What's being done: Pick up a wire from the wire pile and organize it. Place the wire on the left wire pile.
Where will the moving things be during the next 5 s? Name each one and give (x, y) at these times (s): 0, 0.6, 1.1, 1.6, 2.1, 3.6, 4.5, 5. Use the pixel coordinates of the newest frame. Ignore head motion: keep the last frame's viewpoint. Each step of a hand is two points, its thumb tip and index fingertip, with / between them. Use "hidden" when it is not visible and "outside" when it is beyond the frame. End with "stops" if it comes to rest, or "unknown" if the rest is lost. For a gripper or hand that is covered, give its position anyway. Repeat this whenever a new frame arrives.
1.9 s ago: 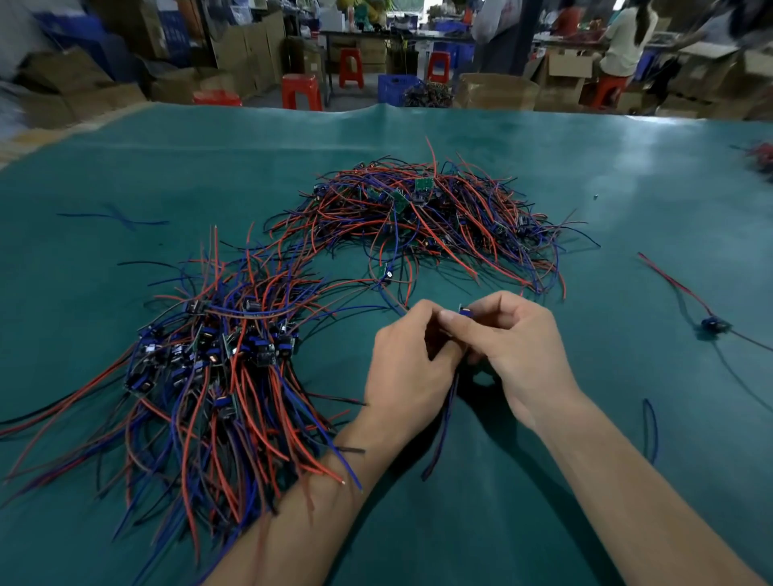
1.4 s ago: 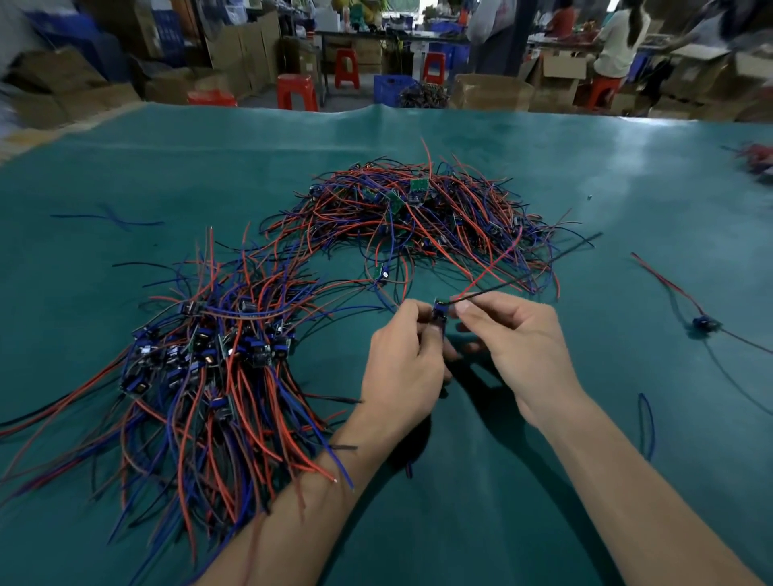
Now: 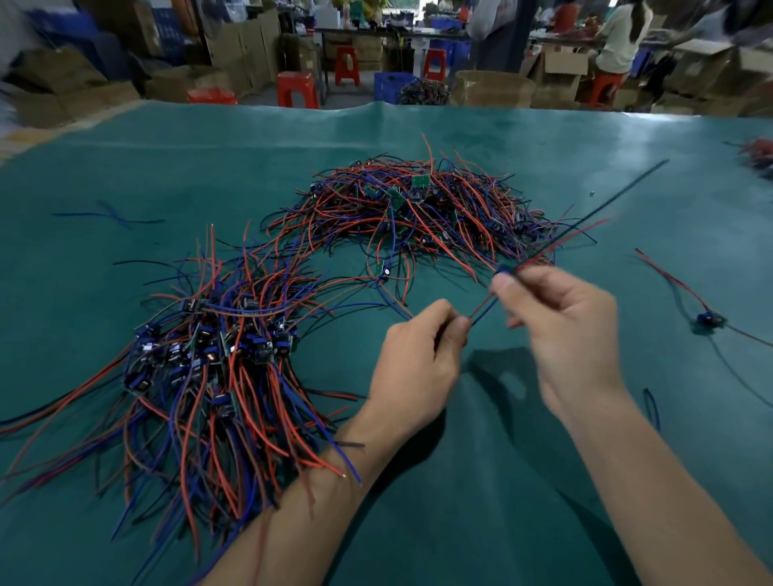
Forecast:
small circuit board with colored wires: (385, 273) (385, 273) (429, 284) (445, 308) (451, 309) (468, 304) (366, 196) hidden
left hand: (463, 319)/(457, 343) (462, 328)/(460, 339) (456, 324)/(450, 330) (447, 309)/(444, 313) (446, 318)/(463, 305) (452, 324)/(462, 335) (470, 335)/(473, 349) (462, 329)/(465, 329)
right hand: (495, 280)/(500, 284) (311, 228)/(323, 251) (435, 283)/(431, 275) (457, 330)/(441, 299) (458, 305)/(445, 300) (582, 253)/(582, 267) (336, 133)/(351, 180) (441, 271)/(439, 263)

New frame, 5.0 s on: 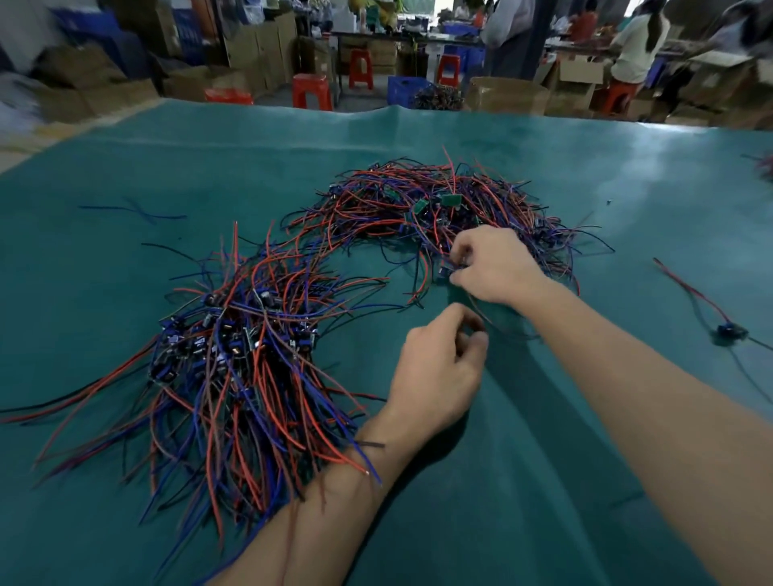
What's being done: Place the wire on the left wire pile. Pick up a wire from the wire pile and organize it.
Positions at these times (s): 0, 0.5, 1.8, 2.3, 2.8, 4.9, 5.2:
small circuit board with colored wires: (459, 268) (543, 301) (504, 327) (608, 252) (481, 313) hidden hidden
small circuit board with colored wires: (444, 273) (509, 317) (489, 326) (498, 324) (498, 324) (498, 324) (503, 320)
left hand: (480, 333)/(483, 332) (473, 325)/(469, 317) (472, 337)/(478, 325) (474, 328)/(485, 323) (489, 313)/(489, 333) (469, 321)/(475, 330) (452, 318)/(454, 311)
right hand: (458, 274)/(456, 267) (531, 295)/(539, 284) (476, 337)/(496, 322) (595, 252)/(601, 246) (481, 298)/(487, 307) (438, 275)/(437, 276) (496, 334)/(496, 317)

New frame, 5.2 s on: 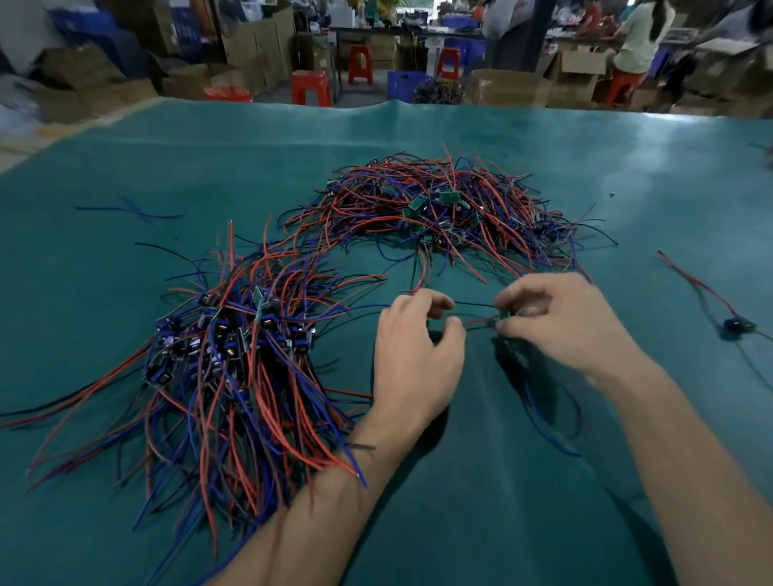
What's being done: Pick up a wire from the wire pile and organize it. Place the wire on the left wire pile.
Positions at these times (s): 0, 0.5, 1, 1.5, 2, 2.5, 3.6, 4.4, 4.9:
small circuit board with colored wires: (504, 317) (516, 279) (478, 309) (481, 323) (478, 308) (460, 295) (239, 243) hidden hidden
small circuit board with colored wires: hidden hidden hidden hidden hidden hidden hidden (439, 264) (458, 296)
left hand: (451, 315)/(454, 308) (456, 292)/(470, 348) (478, 314)/(489, 304) (479, 340)/(482, 318) (469, 325)/(477, 339) (450, 311)/(454, 326) (473, 336)/(482, 341) (449, 309)/(449, 304) (449, 314)/(454, 317)
right hand: (496, 331)/(497, 314) (503, 287)/(517, 273) (475, 303)/(470, 285) (488, 319)/(472, 301) (500, 294)/(496, 293) (599, 262)/(592, 277) (284, 177)/(314, 228) (493, 319)/(501, 328) (460, 382)/(469, 379)

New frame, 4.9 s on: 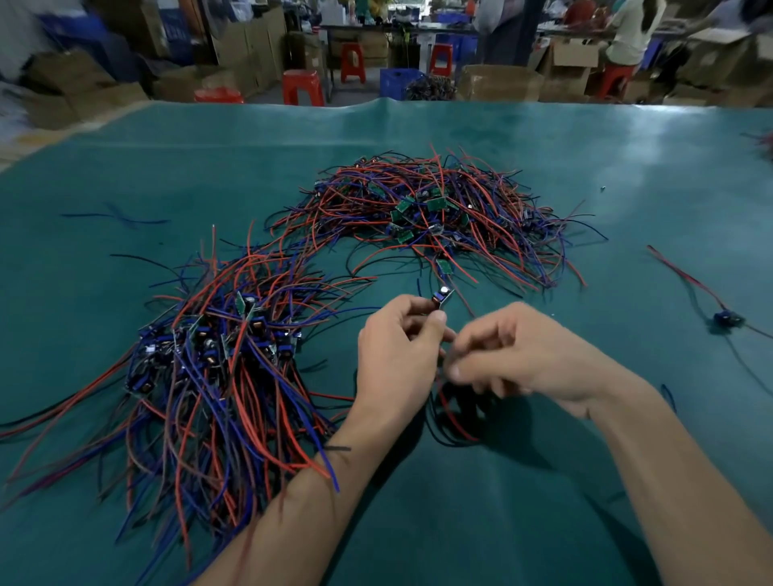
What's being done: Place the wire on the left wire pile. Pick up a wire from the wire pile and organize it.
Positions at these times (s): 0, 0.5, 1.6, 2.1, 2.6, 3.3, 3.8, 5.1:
small circuit board with colored wires: (442, 296) (489, 333) (461, 298) (594, 205) (209, 307) stops
small circuit board with colored wires: (444, 266) (444, 266) (444, 266) (444, 266) (453, 281) (465, 303) (465, 306) (525, 250)
left hand: (437, 314)/(441, 317) (475, 342)/(481, 336) (445, 310)/(456, 314) (485, 339)/(488, 354) (465, 332)/(464, 347) (469, 314)/(466, 327) (458, 319)/(463, 333) (468, 323)/(480, 342)
right hand: (447, 383)/(455, 380) (483, 315)/(472, 302) (552, 245)/(533, 270) (604, 190)/(611, 193) (260, 197)/(261, 201) (466, 310)/(457, 294) (470, 293)/(469, 286) (526, 243)/(526, 257)

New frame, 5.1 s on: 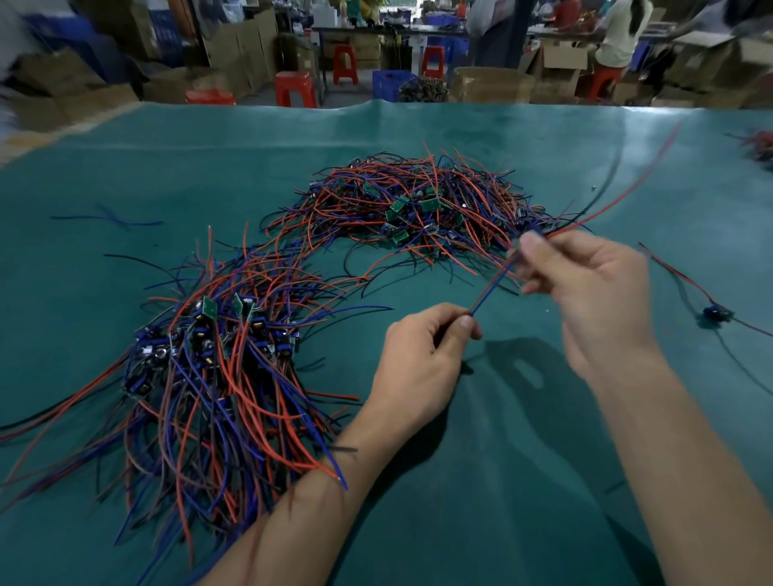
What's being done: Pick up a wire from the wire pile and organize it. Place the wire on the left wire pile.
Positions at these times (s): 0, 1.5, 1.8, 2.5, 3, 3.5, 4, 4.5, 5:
small circuit board with colored wires: (519, 248) (224, 292) stops
small circuit board with colored wires: hidden (453, 294) (470, 309) (476, 319) (492, 324) (482, 286) (301, 185) hidden hidden
small circuit board with colored wires: hidden hidden (452, 284) (452, 284) (452, 284) (452, 284) (452, 284) (457, 289) (443, 305)
left hand: (464, 320)/(477, 339) (447, 318)/(453, 329) (455, 329)/(462, 342) (467, 325)/(482, 336) (465, 329)/(476, 346) (460, 326)/(473, 344) (452, 328)/(466, 333) (442, 319)/(443, 311) (447, 315)/(447, 307)
right hand: (520, 241)/(520, 255) (446, 380)/(469, 398) (475, 302)/(469, 307) (485, 301)/(469, 293) (603, 255)/(612, 261) (476, 287)/(472, 295) (290, 140)/(322, 200) (446, 289)/(459, 284) (450, 299)/(445, 306)

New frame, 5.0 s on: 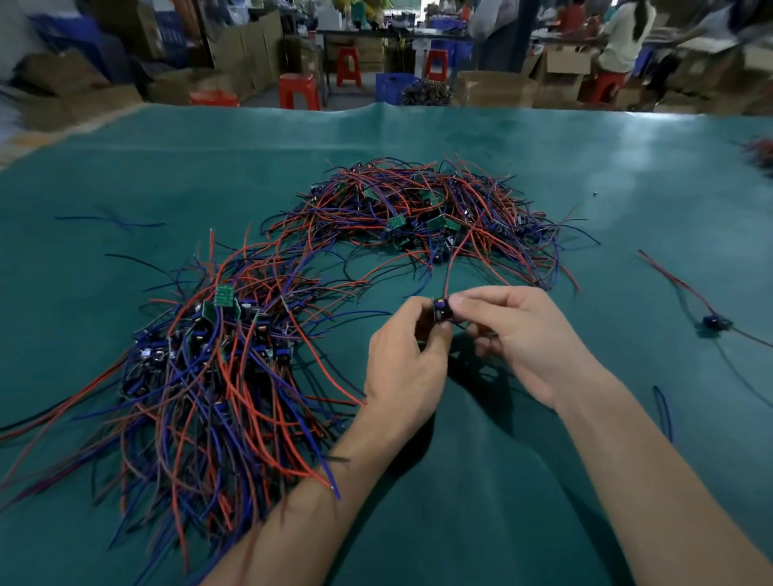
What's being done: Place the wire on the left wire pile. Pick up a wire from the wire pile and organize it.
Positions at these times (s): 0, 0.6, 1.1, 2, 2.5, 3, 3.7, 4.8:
small circuit board with colored wires: (442, 311) (448, 313) (465, 316) (452, 293) (288, 164) hidden hidden hidden
small circuit board with colored wires: hidden hidden hidden hidden hidden (456, 248) (457, 337) (452, 317)
left hand: (446, 320)/(446, 313) (434, 332)/(456, 330) (452, 329)/(466, 346) (441, 319)/(451, 335) (460, 326)/(462, 349) (462, 329)/(466, 336) (447, 312)/(444, 321) (454, 335)/(458, 313)
right hand: (449, 305)/(444, 311) (451, 295)/(451, 311) (473, 290)/(483, 308) (443, 304)/(450, 316) (291, 174)/(329, 218) (456, 254)/(464, 248) (460, 341)/(452, 342) (465, 306)/(464, 302)

